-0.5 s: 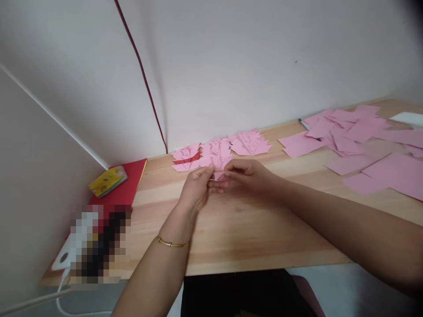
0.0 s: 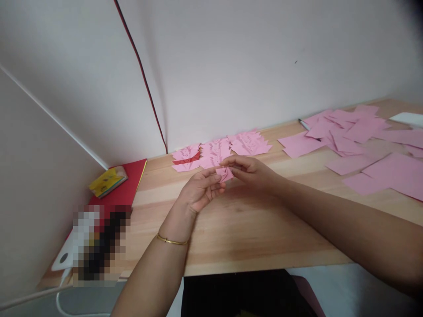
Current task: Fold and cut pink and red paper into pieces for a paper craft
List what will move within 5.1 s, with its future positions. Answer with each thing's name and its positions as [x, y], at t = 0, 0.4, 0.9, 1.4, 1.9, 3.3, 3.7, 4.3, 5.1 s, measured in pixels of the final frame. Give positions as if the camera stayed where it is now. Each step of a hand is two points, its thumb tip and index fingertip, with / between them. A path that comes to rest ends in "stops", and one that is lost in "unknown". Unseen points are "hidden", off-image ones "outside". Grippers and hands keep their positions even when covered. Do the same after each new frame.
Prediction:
folded pink paper piece: [224, 174] [220, 172] [221, 175] [221, 175] [213, 171] [218, 171] [219, 171] [219, 173] [211, 169]
white pen with black ends: [304, 125] [304, 125] [304, 125] [304, 125] [298, 128] [236, 164] [238, 164] [237, 166] [243, 153]
left hand: [223, 177]/[222, 171] [222, 176]/[217, 170] [226, 175]/[224, 178] [223, 173]/[220, 176] [215, 170]/[213, 170] [222, 173]/[220, 173] [227, 175]/[223, 175] [224, 174]/[223, 173] [216, 170]/[209, 172]
right hand: [228, 169]/[222, 167] [226, 170]/[227, 173] [224, 176]/[224, 177] [249, 145]/[247, 140] [296, 133]/[301, 133] [224, 172]/[225, 172] [225, 174]/[227, 171] [225, 173]/[226, 174] [243, 151]/[239, 135]

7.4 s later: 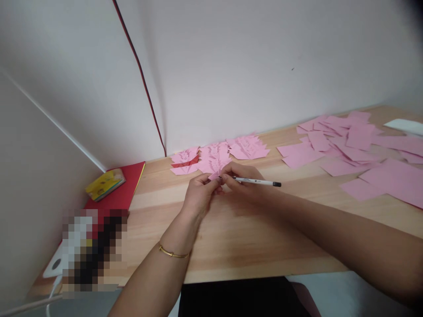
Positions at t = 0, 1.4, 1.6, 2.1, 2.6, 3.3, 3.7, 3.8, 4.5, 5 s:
white pen with black ends: [251, 181] [252, 179] [252, 179] [251, 179] [257, 175] [241, 200] stops
left hand: [224, 179]/[222, 180] [223, 178]/[220, 180] [222, 178]/[220, 181] [223, 178]/[220, 181] [217, 175]/[214, 175] [220, 179]/[215, 178] [218, 176]/[216, 175] [216, 174]/[214, 174] [206, 170]/[202, 169] [204, 171]/[201, 171]
right hand: [225, 176]/[223, 180] [226, 175]/[225, 180] [225, 176]/[225, 179] [226, 176]/[225, 179] [231, 168]/[229, 168] [230, 174]/[229, 173] [227, 174]/[231, 178] [229, 175]/[232, 177] [231, 172]/[233, 172] [233, 165]/[239, 169]

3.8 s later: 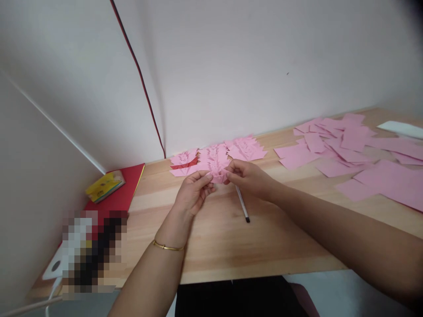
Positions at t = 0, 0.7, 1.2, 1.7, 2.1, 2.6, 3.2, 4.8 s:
folded pink paper piece: [219, 175] [216, 172] [214, 172] [198, 173] [180, 172] [181, 172] [178, 175] [154, 181]
left hand: [214, 176]/[212, 175] [204, 172]/[200, 170] [203, 173]/[199, 172] [187, 172]/[184, 172] [171, 171]/[167, 172] [172, 171]/[172, 168] [175, 171]/[178, 170] [133, 196]/[127, 195]
right hand: [226, 176]/[230, 178] [229, 174]/[231, 174] [231, 166]/[237, 171] [234, 172]/[239, 178] [232, 174]/[236, 180] [231, 175]/[234, 181] [281, 130]/[284, 130] unknown

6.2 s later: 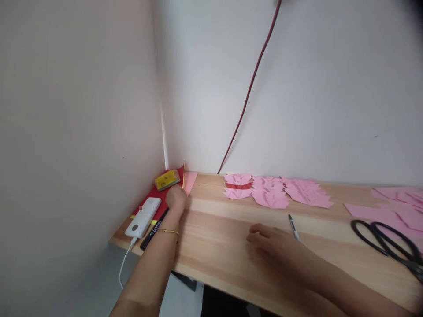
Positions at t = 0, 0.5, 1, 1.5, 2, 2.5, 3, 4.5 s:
red paper sheet: [174, 179] [186, 179] [186, 179] [181, 174] [178, 175] [178, 162] [226, 159] [281, 302]
left hand: [181, 189]/[180, 192] [191, 188]/[184, 187] [185, 185]/[182, 188] [180, 182]/[181, 185] [188, 196]/[173, 181] [189, 197]/[172, 182] [183, 180]/[189, 183] [215, 314]/[239, 284]
right hand: [263, 244]/[253, 250] [227, 224]/[220, 221] [224, 248]/[216, 247] [193, 182]/[196, 187] [178, 176]/[179, 175] [185, 155]/[184, 159] [261, 147]/[251, 146] outside/[309, 285]

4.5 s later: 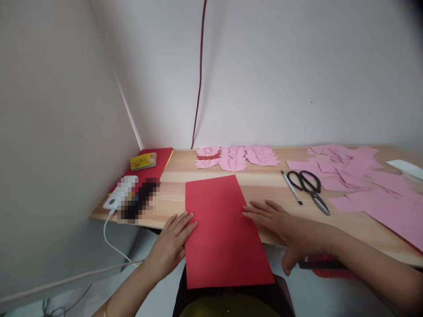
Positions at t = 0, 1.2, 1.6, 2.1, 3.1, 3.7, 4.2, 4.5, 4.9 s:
red paper sheet: [221, 227] [214, 206] [214, 207] stops
left hand: [182, 248]/[199, 226] [186, 220]/[190, 214] [187, 220]/[191, 213] [190, 219]/[192, 214] [189, 221]/[192, 215] stops
right hand: [280, 269]/[244, 215] [243, 207]/[243, 200] [243, 210]/[239, 208] [247, 213]/[240, 210] [243, 212]/[241, 209] [242, 214]/[239, 211] stops

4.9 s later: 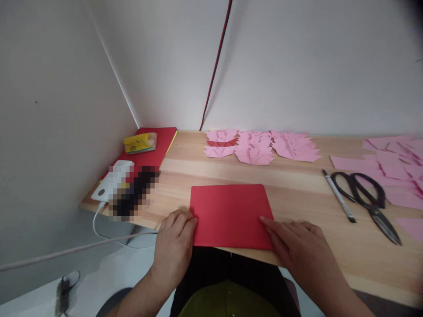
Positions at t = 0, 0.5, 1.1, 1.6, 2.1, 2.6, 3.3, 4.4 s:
red paper sheet: [231, 216] [231, 216] [232, 219] [243, 241] [247, 258] [236, 231] [239, 231] [240, 235]
left hand: [191, 227]/[198, 221] [216, 269]/[216, 228] [207, 256]/[209, 227] [211, 232]/[199, 206] [212, 240]/[199, 212] [195, 212]/[189, 213] [200, 211]/[187, 215] [195, 210]/[193, 215]
right hand: [273, 230]/[262, 221] [276, 233]/[267, 222] [238, 262]/[231, 239] [277, 241]/[269, 218] [275, 234]/[280, 236] [279, 210]/[269, 211] [281, 207]/[278, 214] [276, 207]/[282, 218]

